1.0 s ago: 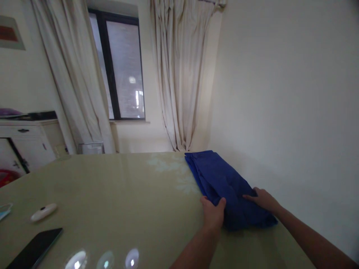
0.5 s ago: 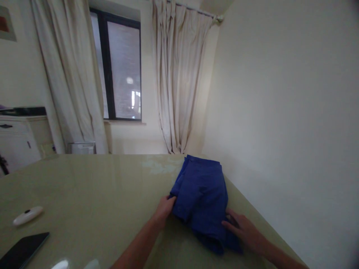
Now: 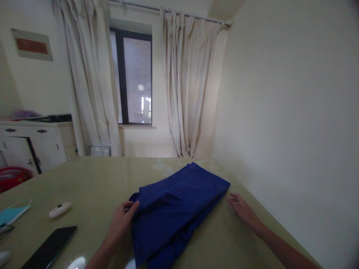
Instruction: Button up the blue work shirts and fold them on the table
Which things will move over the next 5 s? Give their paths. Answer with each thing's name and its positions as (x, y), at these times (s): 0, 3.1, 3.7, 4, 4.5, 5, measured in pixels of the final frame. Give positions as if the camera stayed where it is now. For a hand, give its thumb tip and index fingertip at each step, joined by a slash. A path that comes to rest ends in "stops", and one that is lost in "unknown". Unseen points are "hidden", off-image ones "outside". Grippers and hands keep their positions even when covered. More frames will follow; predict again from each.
folded plain blue garment: (177, 205) (176, 206) (168, 198) (168, 195) stops
left hand: (136, 199)/(133, 201) (153, 219)/(142, 202) (160, 203)/(156, 191) (156, 197)/(153, 186) (153, 212)/(150, 199) (153, 226)/(170, 207)
right hand: (228, 196)/(229, 194) (221, 193)/(222, 193) (196, 194)/(199, 183) (196, 198)/(201, 189) (200, 200)/(198, 197) (186, 211)/(189, 217)

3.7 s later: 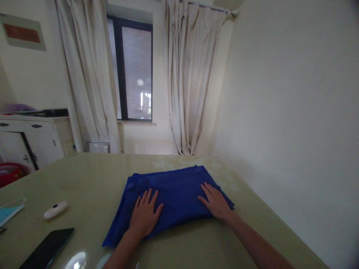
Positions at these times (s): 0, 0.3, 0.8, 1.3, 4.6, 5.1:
folded plain blue garment: (171, 199) (138, 175) stops
blue work shirt with reflective stripes: hidden hidden hidden hidden (183, 221) (181, 210)
left hand: (162, 203)/(158, 191) (158, 196)/(155, 185) (156, 213)/(152, 199) (156, 227)/(173, 207) unknown
right hand: (200, 193)/(203, 182) (200, 198)/(204, 188) (204, 200)/(202, 196) (190, 212)/(193, 218) (225, 262)/(216, 255) (184, 258)/(180, 222)

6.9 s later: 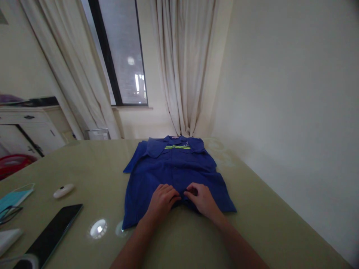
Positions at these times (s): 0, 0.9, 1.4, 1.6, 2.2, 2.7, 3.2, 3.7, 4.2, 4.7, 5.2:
blue work shirt with reflective stripes: (177, 172) (176, 171) (176, 170) (176, 169) (176, 170) (176, 171) (176, 171) (175, 171) (175, 175) (177, 186) (178, 184)
left hand: (180, 196)/(179, 197) (182, 196)/(181, 199) (183, 199)/(184, 196) (183, 198)/(183, 196) (182, 197)/(183, 196) (180, 195)/(181, 197) (181, 193)/(181, 198) (179, 191)/(177, 199) (184, 215)/(180, 213) (188, 221)/(190, 225) (183, 203)/(184, 191)
right hand: (185, 192)/(186, 192) (189, 195)/(191, 197) (187, 195)/(187, 197) (187, 197)/(186, 196) (188, 193)/(187, 195) (188, 194)/(187, 195) (185, 195)/(185, 198) (183, 196)/(185, 200) (194, 182)/(193, 191) (178, 192)/(182, 184) (183, 199)/(185, 193)

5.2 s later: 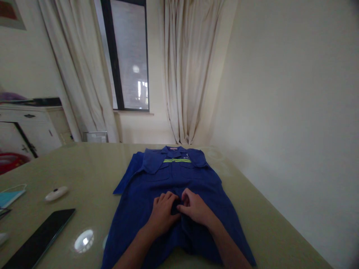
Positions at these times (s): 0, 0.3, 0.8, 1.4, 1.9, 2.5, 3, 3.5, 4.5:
left hand: (180, 212)/(181, 200) (175, 203)/(178, 195) (173, 203)/(182, 197) (176, 200)/(179, 200) (174, 193)/(176, 197) (177, 192)/(176, 202) (177, 198)/(177, 200) (167, 197)/(173, 195) (172, 185)/(174, 187)
right hand: (180, 208)/(182, 202) (185, 202)/(184, 195) (177, 198)/(180, 193) (182, 194)/(178, 194) (179, 195)/(176, 196) (180, 199)/(181, 204) (183, 199)/(177, 199) (176, 195)/(177, 188) (176, 188)/(174, 191)

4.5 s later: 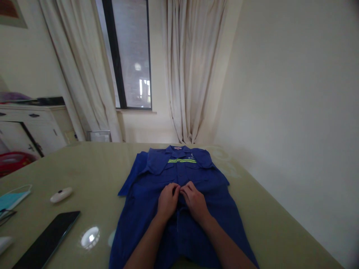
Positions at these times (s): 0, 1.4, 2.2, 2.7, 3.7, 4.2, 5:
blue work shirt with reflective stripes: (179, 193) (179, 201) (178, 198) (177, 200) (176, 200) (177, 201) (179, 211)
left hand: (178, 187)/(180, 189) (176, 212)/(177, 210) (178, 181)/(177, 184) (179, 180)/(175, 177) (181, 179)/(179, 181) (178, 184)/(181, 182) (176, 194)/(177, 191)
right hand: (182, 190)/(180, 193) (185, 189)/(182, 187) (181, 185)/(181, 189) (181, 185)/(180, 188) (180, 184)/(178, 188) (181, 184)/(180, 178) (181, 181)/(180, 179)

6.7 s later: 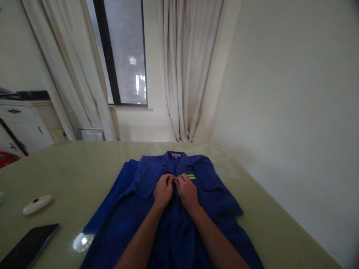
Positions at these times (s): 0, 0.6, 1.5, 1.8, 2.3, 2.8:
blue work shirt with reflective stripes: (174, 216) (175, 215) (176, 214) (174, 219) (176, 229) (198, 245)
left hand: (171, 177)/(174, 177) (174, 183)/(177, 179) (169, 178)/(171, 181) (173, 193)/(174, 184) (174, 206)/(175, 207) unknown
right hand: (176, 180)/(174, 183) (180, 180)/(175, 174) unknown

